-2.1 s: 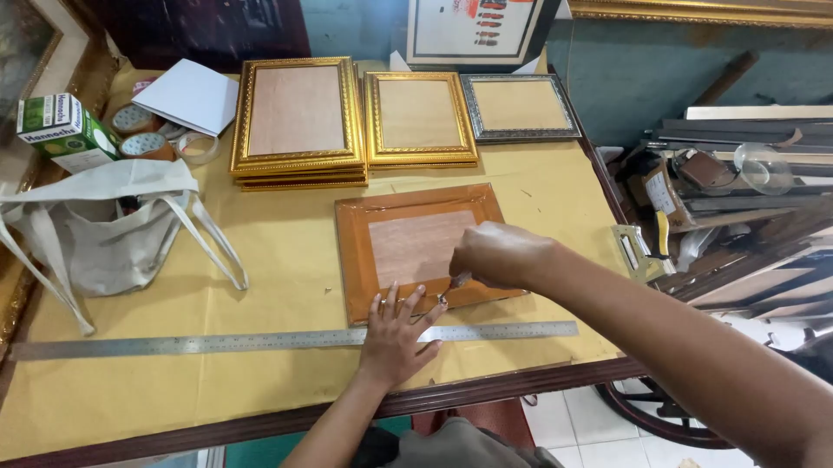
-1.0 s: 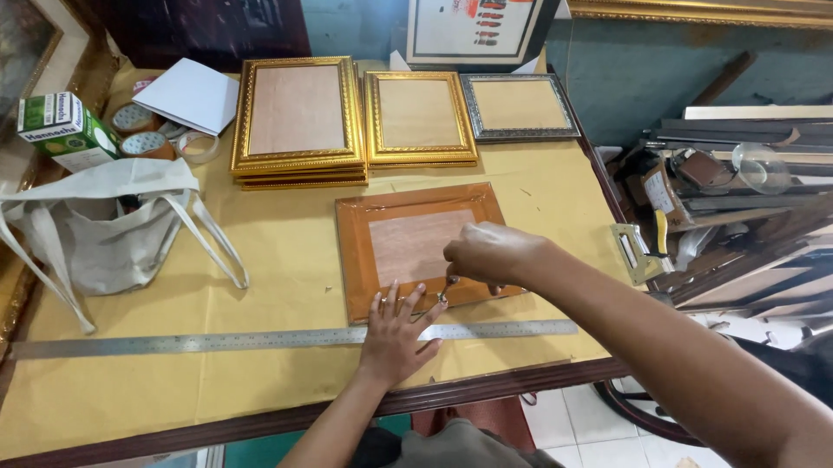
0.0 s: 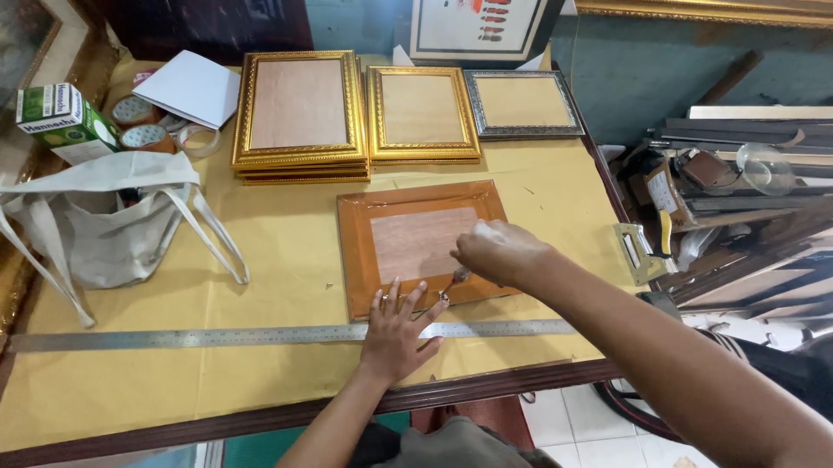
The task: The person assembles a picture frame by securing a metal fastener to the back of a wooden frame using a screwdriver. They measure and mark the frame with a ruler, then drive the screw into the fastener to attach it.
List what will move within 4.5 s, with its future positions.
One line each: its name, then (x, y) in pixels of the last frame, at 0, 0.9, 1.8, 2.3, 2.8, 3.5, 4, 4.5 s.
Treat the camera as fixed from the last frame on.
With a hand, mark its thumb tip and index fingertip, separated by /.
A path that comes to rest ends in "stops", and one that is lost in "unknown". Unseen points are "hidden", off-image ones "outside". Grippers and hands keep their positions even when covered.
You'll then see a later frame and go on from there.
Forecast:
screwdriver with clear and red handle: (462, 273) (455, 273) (465, 270) (454, 277) (462, 271) (458, 275) (562, 288) (458, 190)
left hand: (438, 337)/(446, 305) (439, 338)/(445, 305) (439, 339)/(445, 305) (439, 338)/(446, 304) (438, 337)/(446, 305) (440, 338)/(447, 303) (335, 319)/(355, 321) (420, 316)/(440, 325)
right hand: (481, 270)/(481, 265) (447, 252)/(469, 272) (484, 249)/(483, 250) (462, 277)/(458, 284) (472, 284)/(453, 257) (444, 261)/(474, 279) (549, 330)/(540, 312) (443, 205)/(441, 205)

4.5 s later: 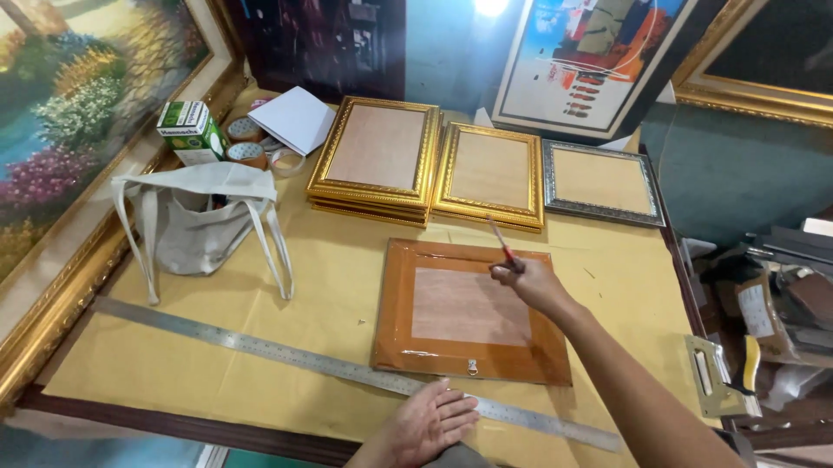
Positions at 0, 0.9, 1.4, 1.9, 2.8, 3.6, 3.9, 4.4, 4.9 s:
brown taped wooden picture frame: (470, 308) (468, 311) (507, 306) (512, 295) (510, 290) (518, 304) stops
long steel ruler: (325, 365) (324, 363) (324, 363) (324, 363) (324, 363) (325, 361) (325, 365) (327, 346) (328, 340)
screwdriver with clear and red handle: (512, 259) (501, 227) (622, 321) (604, 315) (614, 315) (615, 417) (640, 423) (638, 405) (626, 389)
left hand: (444, 380)/(464, 396) (438, 385)/(425, 363) (442, 307)/(426, 280) (451, 298)/(443, 273) (449, 294)/(442, 269) (416, 390)/(418, 373) (407, 393)/(416, 384) (401, 370)/(389, 358) (414, 361)/(398, 351)
right hand: (493, 271)/(492, 270) (490, 239)/(491, 238) (584, 302)/(582, 322) (573, 306)/(578, 318) (579, 316)/(583, 305) (608, 427)/(606, 414) (622, 432)/(613, 420) (593, 410)/(602, 395) (585, 393)/(595, 385)

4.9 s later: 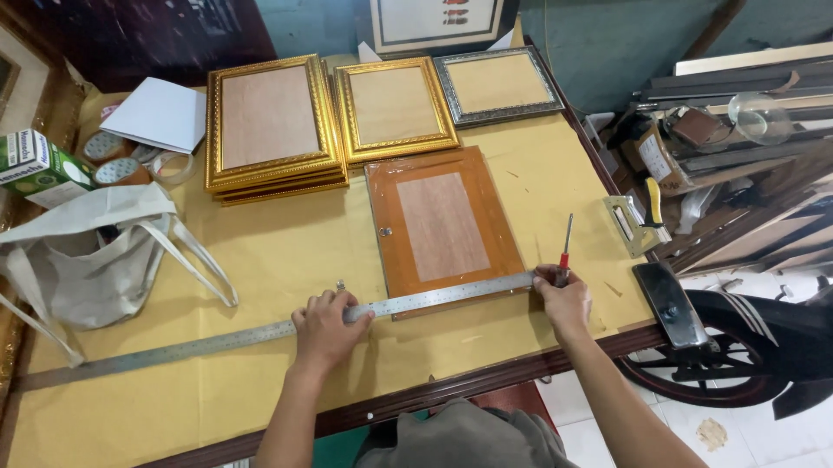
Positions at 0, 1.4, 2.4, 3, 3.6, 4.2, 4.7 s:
left hand: (373, 313)/(356, 310) (393, 313)/(399, 296) (395, 311)/(392, 298) (395, 310)/(392, 297) (397, 310)/(394, 296) (466, 346)/(453, 303) (464, 350)/(452, 303)
right hand: (532, 280)/(539, 271) (541, 280)/(544, 274) (543, 280)/(545, 274) (542, 282)/(548, 276) (541, 277)/(547, 276) (542, 275)/(543, 276) (581, 267)/(588, 241)

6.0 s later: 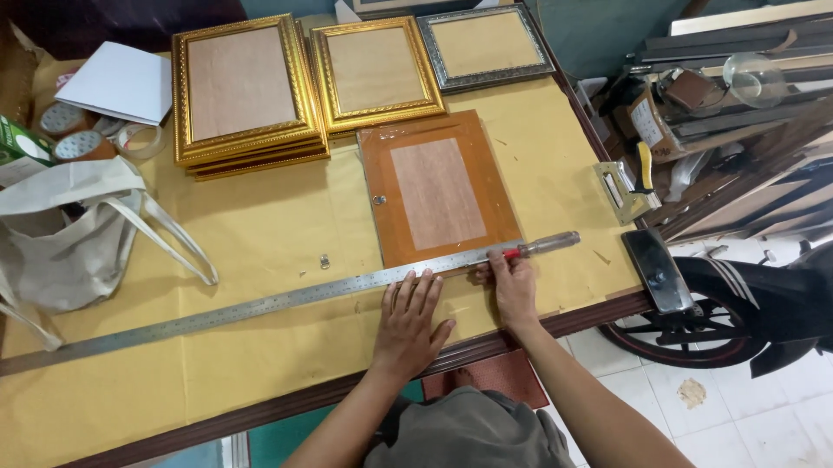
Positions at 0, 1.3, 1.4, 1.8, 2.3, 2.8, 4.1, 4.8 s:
screwdriver with clear and red handle: (521, 251) (517, 280) (513, 280) (499, 300) (509, 293) stops
right hand: (488, 250)/(484, 255) (472, 265)/(473, 266) (469, 265)/(471, 265) (456, 276)/(458, 271) (475, 266)/(475, 271) (476, 270)/(482, 278) (470, 268)/(476, 276) (467, 270)/(474, 279)

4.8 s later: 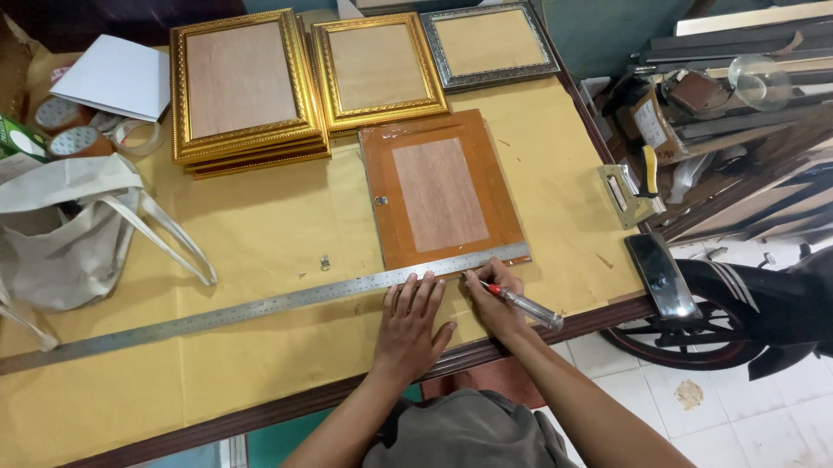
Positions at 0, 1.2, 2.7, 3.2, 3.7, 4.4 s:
long steel ruler: (273, 304) (263, 331) (280, 329) stops
screwdriver with clear and red handle: (506, 295) (544, 273) (307, 248) (316, 251) (437, 257) (471, 241)
small metal hanger fastener: (324, 263) (324, 263) (308, 259) (314, 264) (372, 260) (456, 254)
small screw: (302, 274) (302, 274) (281, 275) (285, 276) hidden hidden
left hand: (453, 325)/(444, 282) (374, 328)/(385, 309) (291, 279)/(289, 276) (296, 279)/(294, 277) (334, 280)/(335, 282) (458, 253)/(456, 258)
right hand: (470, 272)/(477, 282) (517, 290)/(506, 281) (308, 266)/(307, 257) (312, 266)/(316, 265) (416, 269)/(423, 275) (453, 261)/(455, 259)

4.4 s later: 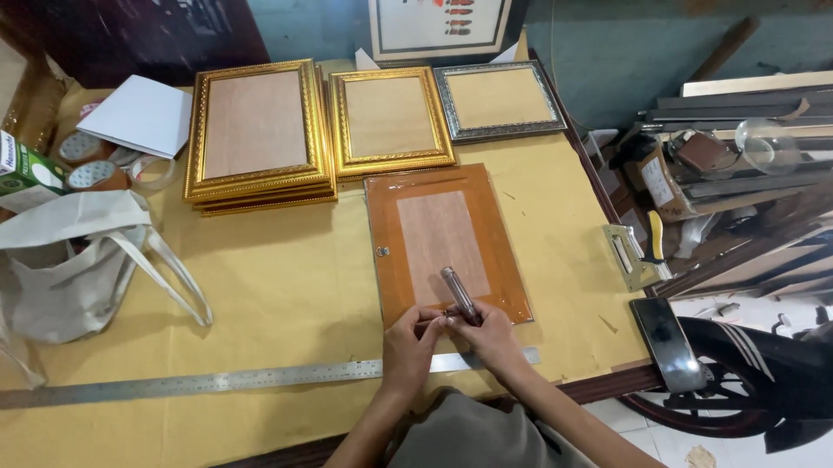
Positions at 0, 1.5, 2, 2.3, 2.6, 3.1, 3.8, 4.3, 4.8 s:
screwdriver with clear and red handle: (463, 300) (496, 288) (496, 291) (493, 295) (484, 295) (483, 295) (481, 298) (480, 308) (474, 318)
small metal hanger fastener: (446, 313) (459, 320) (459, 319) (459, 321) (459, 322) (459, 325) (457, 324) (457, 332) (461, 333)
left hand: (447, 317)/(446, 320) (455, 324)/(458, 315) (451, 324)/(456, 314) (453, 323)/(456, 316) (452, 320)/(455, 315) (453, 320)/(457, 318) (455, 323)/(458, 318) (450, 367)/(457, 334) (457, 373)/(465, 340)
right hand: (444, 320)/(446, 317) (484, 293)/(499, 274) (484, 293)/(494, 278) (483, 296)/(491, 283) (471, 301)/(481, 281) (469, 303)/(477, 282) (469, 309)/(473, 295) (489, 309)/(475, 287) (489, 316)/(483, 317)

